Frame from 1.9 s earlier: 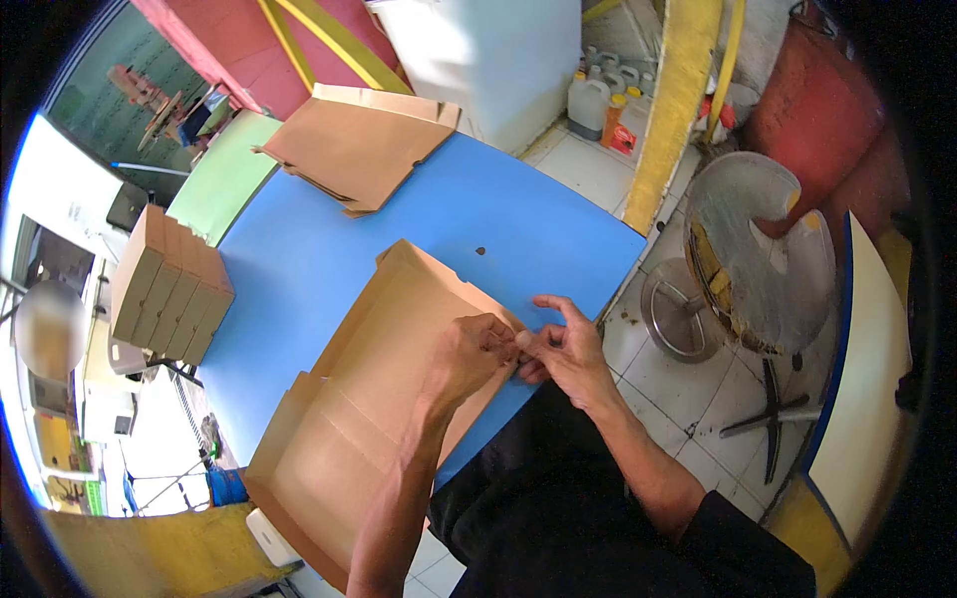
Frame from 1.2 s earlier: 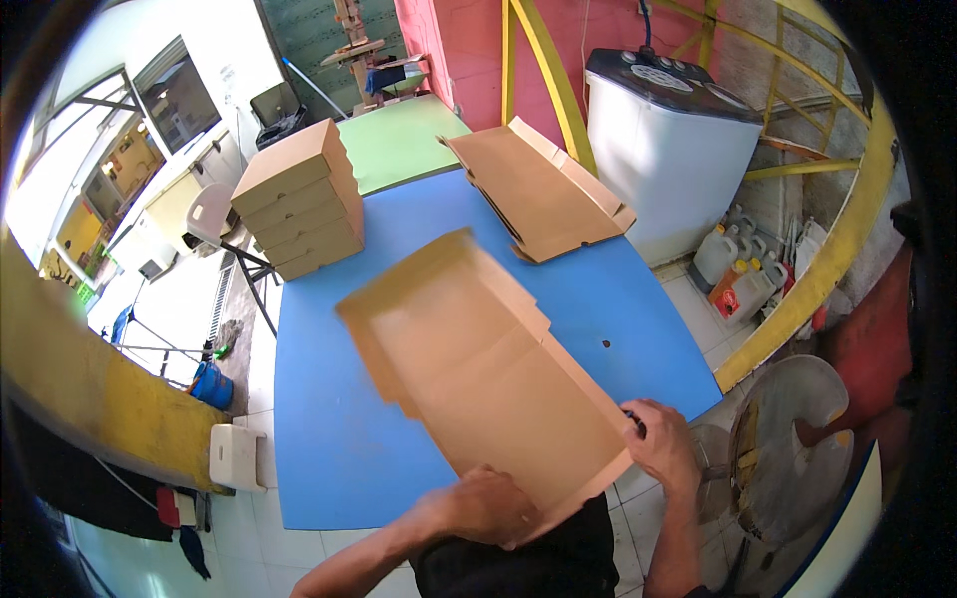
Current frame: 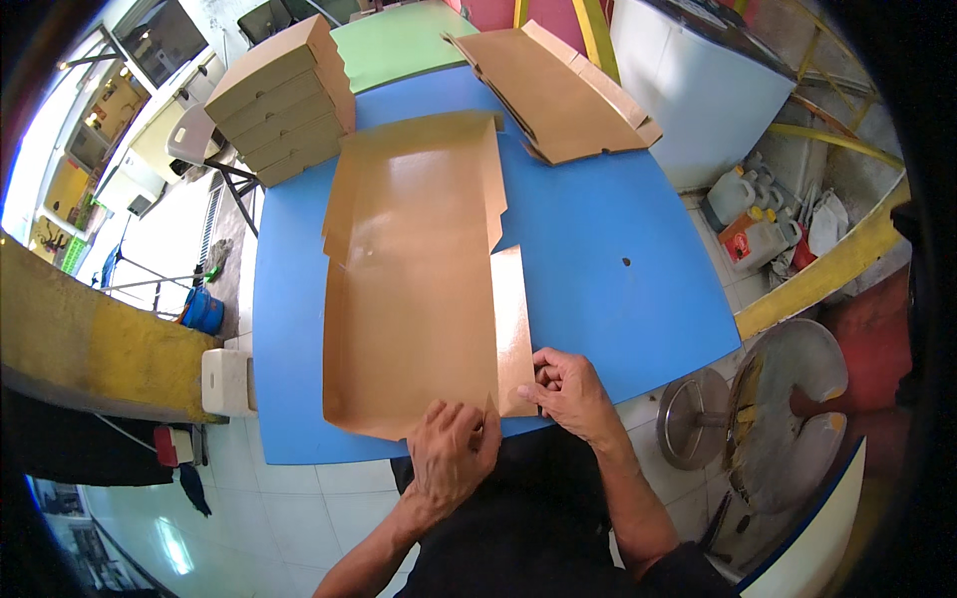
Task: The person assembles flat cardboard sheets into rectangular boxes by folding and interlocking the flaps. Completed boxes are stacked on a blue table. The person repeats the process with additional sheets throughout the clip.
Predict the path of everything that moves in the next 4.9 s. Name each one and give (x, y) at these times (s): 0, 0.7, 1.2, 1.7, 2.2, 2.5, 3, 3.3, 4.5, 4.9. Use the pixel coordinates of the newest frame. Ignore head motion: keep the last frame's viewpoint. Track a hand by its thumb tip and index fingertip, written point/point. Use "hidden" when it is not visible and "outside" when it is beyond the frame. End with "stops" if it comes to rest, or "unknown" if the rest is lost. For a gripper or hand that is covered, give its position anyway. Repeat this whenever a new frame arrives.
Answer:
brown cardboard box: (419, 269) (420, 270) (421, 268) (415, 274) (407, 268) (386, 279) (374, 329) (401, 318) (441, 318) (437, 317)
left hand: (489, 416)/(480, 429) (483, 398)/(475, 408) (480, 398)/(473, 408) (482, 418)/(479, 412) (476, 405)/(471, 399) (399, 441)/(393, 437) (473, 419)/(479, 388) (478, 414)/(487, 396) (592, 350)/(574, 349) (581, 348)/(568, 352)
right hand: (516, 386)/(521, 374) (490, 405)/(501, 376) (489, 404)/(502, 369) (497, 411)/(504, 370) (475, 412)/(486, 371) (474, 434)/(463, 390) (581, 379)/(556, 365) (581, 384)/(579, 372) (580, 381)/(599, 363) (578, 379)/(597, 359)

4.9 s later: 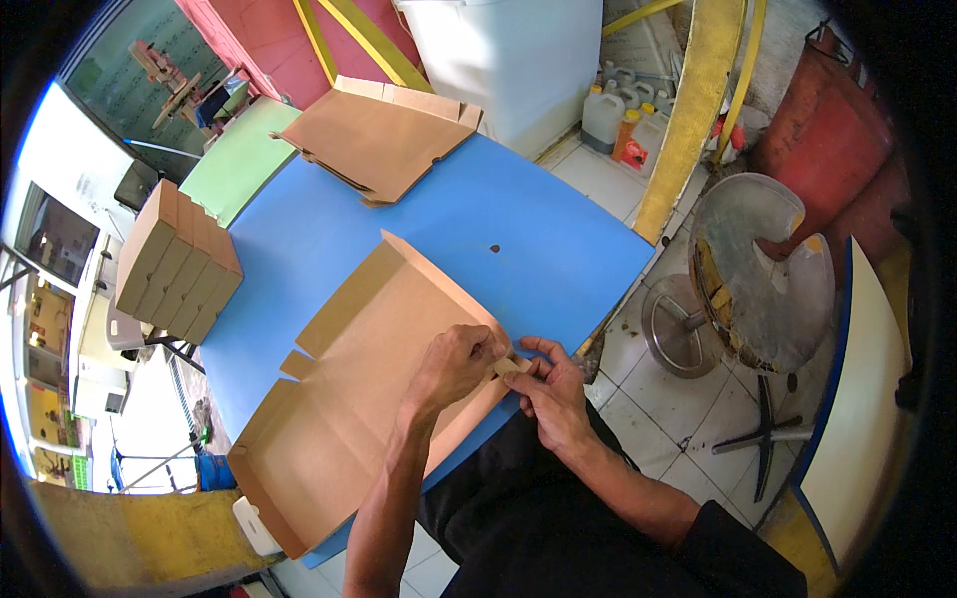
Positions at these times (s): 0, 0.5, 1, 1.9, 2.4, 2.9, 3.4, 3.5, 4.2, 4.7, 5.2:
brown cardboard box: (359, 389) (356, 396) (393, 414) (345, 347) (340, 345) (343, 345) (337, 349) (340, 349) (381, 385) (394, 383) (391, 391)
left hand: (496, 347)/(488, 356) (504, 351)/(503, 354) (545, 453)/(555, 447) (476, 442)/(469, 452) (448, 427)/(441, 444) (425, 434)/(425, 447) (437, 444)/(434, 438) (440, 446)/(435, 439) (335, 432)/(295, 421) (357, 430)/(354, 427) (332, 419)/(344, 435)
right hand: (505, 375)/(519, 347) (500, 371)/(512, 330) (520, 318)/(533, 266) (483, 391)/(474, 348) (470, 425)/(464, 369) (443, 439)/(440, 388) (447, 436)/(442, 385) (456, 437)/(448, 388) (474, 381)/(485, 323) (440, 370)/(439, 336) (415, 322)/(435, 296)

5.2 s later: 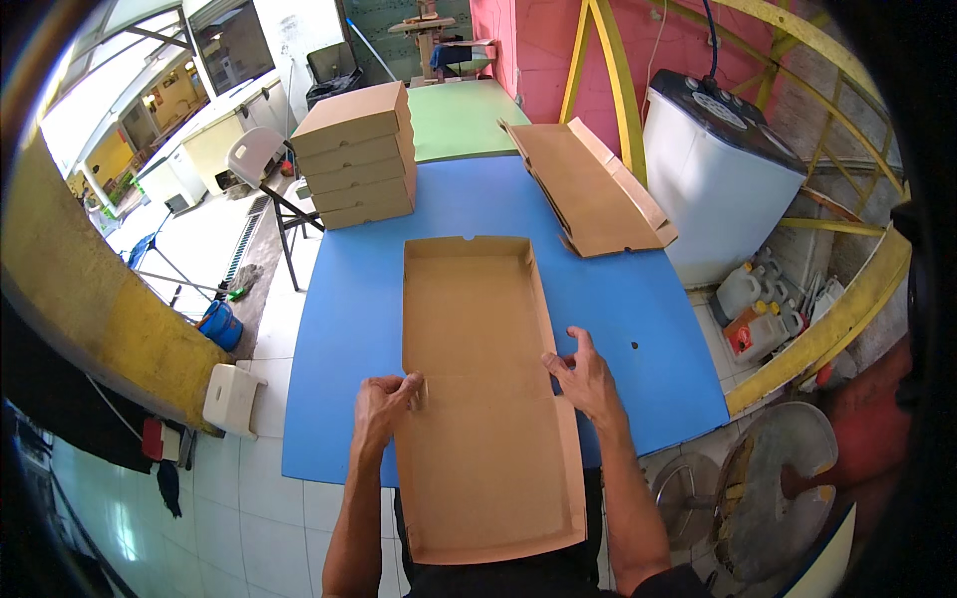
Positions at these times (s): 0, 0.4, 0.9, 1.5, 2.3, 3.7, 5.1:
brown cardboard box: (483, 392) (482, 397) (479, 386) (438, 314) (418, 294) (422, 293) (504, 300)
left hand: (416, 377)/(410, 396) (409, 402)/(405, 401) (416, 417)/(409, 392) (513, 306)/(511, 311) (485, 315)/(490, 313) (491, 319)/(493, 315) (447, 361)/(431, 338)
right hand: (545, 355)/(567, 347) (552, 385)/(561, 373) (550, 391)/(552, 380) (504, 318)/(500, 303) (501, 317)/(502, 301) (499, 309)/(509, 290) (442, 340)/(444, 336)

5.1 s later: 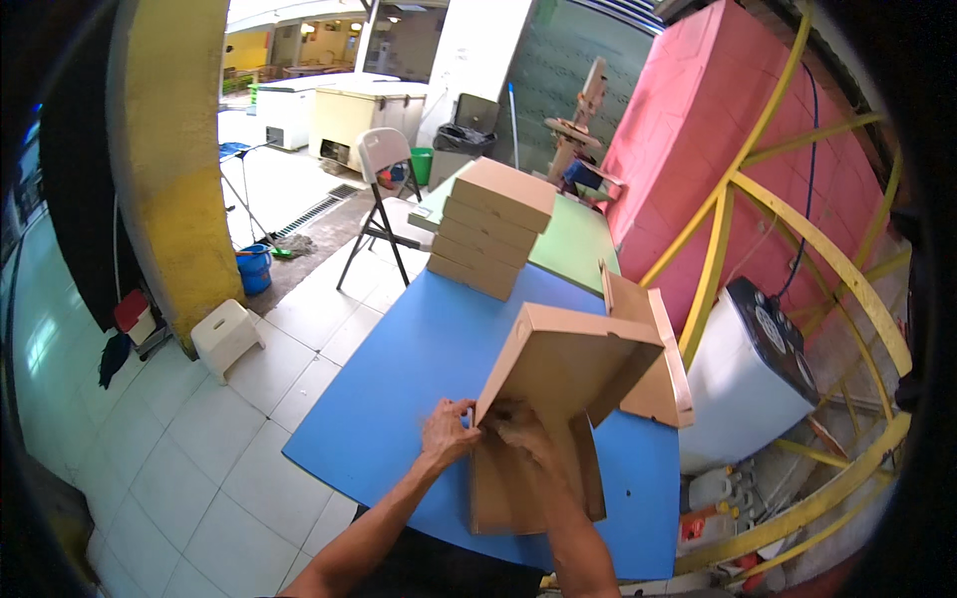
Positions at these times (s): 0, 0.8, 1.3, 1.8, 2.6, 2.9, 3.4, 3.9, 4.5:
brown cardboard box: (550, 407) (552, 407) (554, 406) (545, 407) (545, 406) (522, 438) (505, 441) (502, 420) (467, 405)
left hand: (476, 431)/(472, 405) (479, 415)/(469, 397) (474, 412)/(467, 400) (466, 405)/(457, 387) (487, 404)/(489, 356) (453, 384)/(477, 366) (410, 492)/(423, 438) (429, 459)/(420, 435) (456, 462)/(478, 451)
right hand: (487, 413)/(487, 410) (480, 417)/(479, 414) (487, 418)/(483, 409) (476, 416)/(472, 410) (607, 401)/(613, 391) (596, 428)/(597, 417) (544, 516)/(568, 476) (538, 495)/(556, 468) (502, 499)/(531, 464)

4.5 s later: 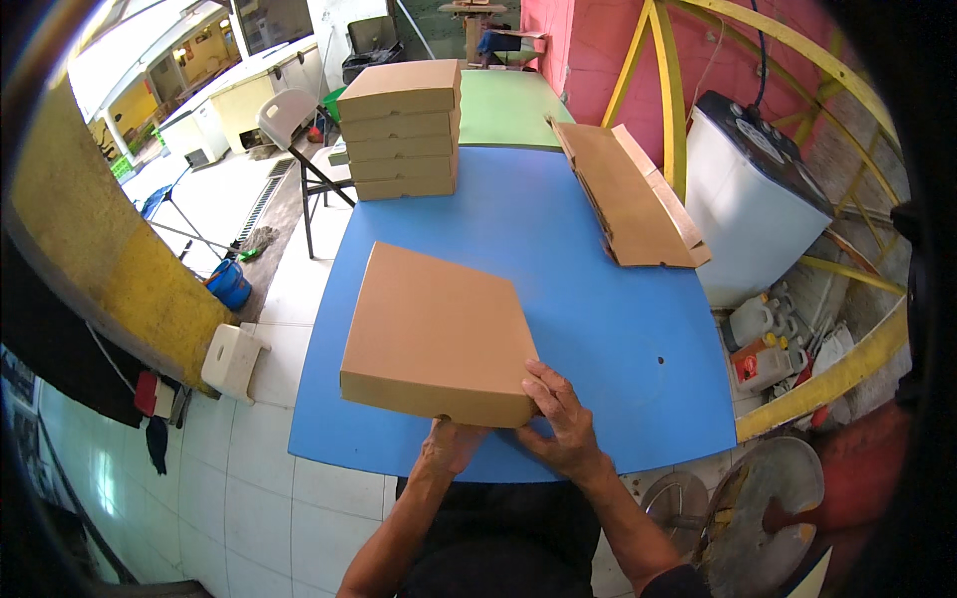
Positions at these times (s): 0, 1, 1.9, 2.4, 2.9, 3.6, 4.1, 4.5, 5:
brown cardboard box: (440, 335) (475, 335) (445, 74) (410, 71) (405, 71) (396, 68) stops
flat brown cardboard sheet: (630, 194) (630, 194) (630, 194) (630, 194) (630, 194) (630, 194) (605, 174) (601, 173) (610, 180)
left hand: (450, 402)/(477, 376) (393, 381)/(402, 362) (437, 268)/(435, 269) (437, 270)/(438, 269) (437, 269)/(437, 269) (430, 271)/(429, 272) stops
right hand: (514, 424)/(526, 380) (546, 384)/(544, 361) (539, 90)/(531, 79) (460, 52)/(466, 53) (453, 91)/(459, 56) (536, 156)/(558, 137) (609, 225)/(613, 225) (614, 221)/(613, 225) (626, 227)/(626, 225)

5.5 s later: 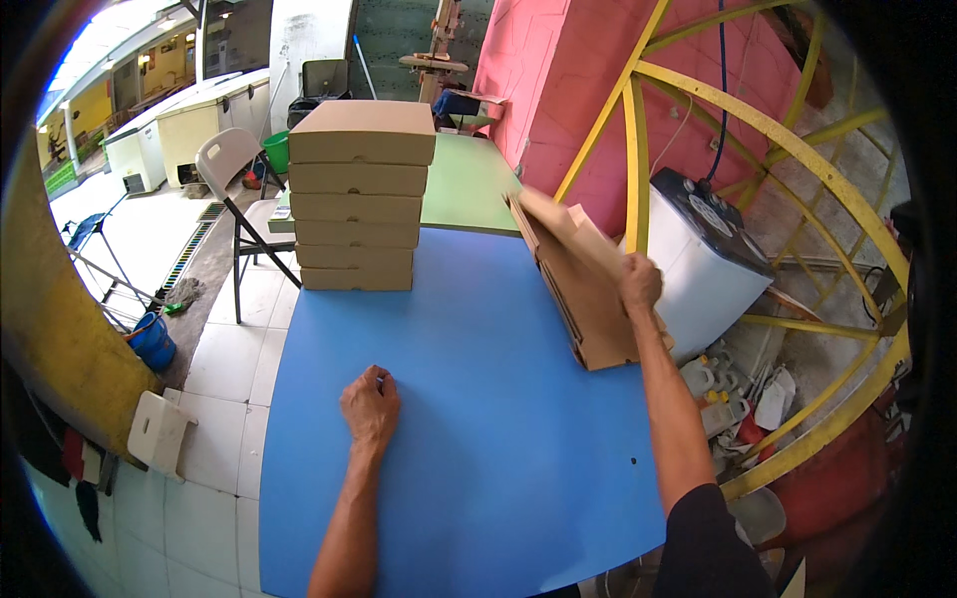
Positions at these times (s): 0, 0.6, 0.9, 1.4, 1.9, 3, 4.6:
flat brown cardboard sheet: (586, 254) (592, 377) (563, 455) (599, 474) (776, 538) hidden hidden
left hand: (388, 377)/(384, 377) (338, 353)/(339, 346) (268, 357)/(271, 351) (395, 411)/(385, 371) (722, 439)/(746, 349) outside outside
right hand: (626, 261)/(626, 264) (679, 474)/(681, 458) (668, 521)/(703, 495) (688, 483)/(701, 459) (814, 366)/(829, 356) outside/(647, 590) (769, 428)/(766, 405)

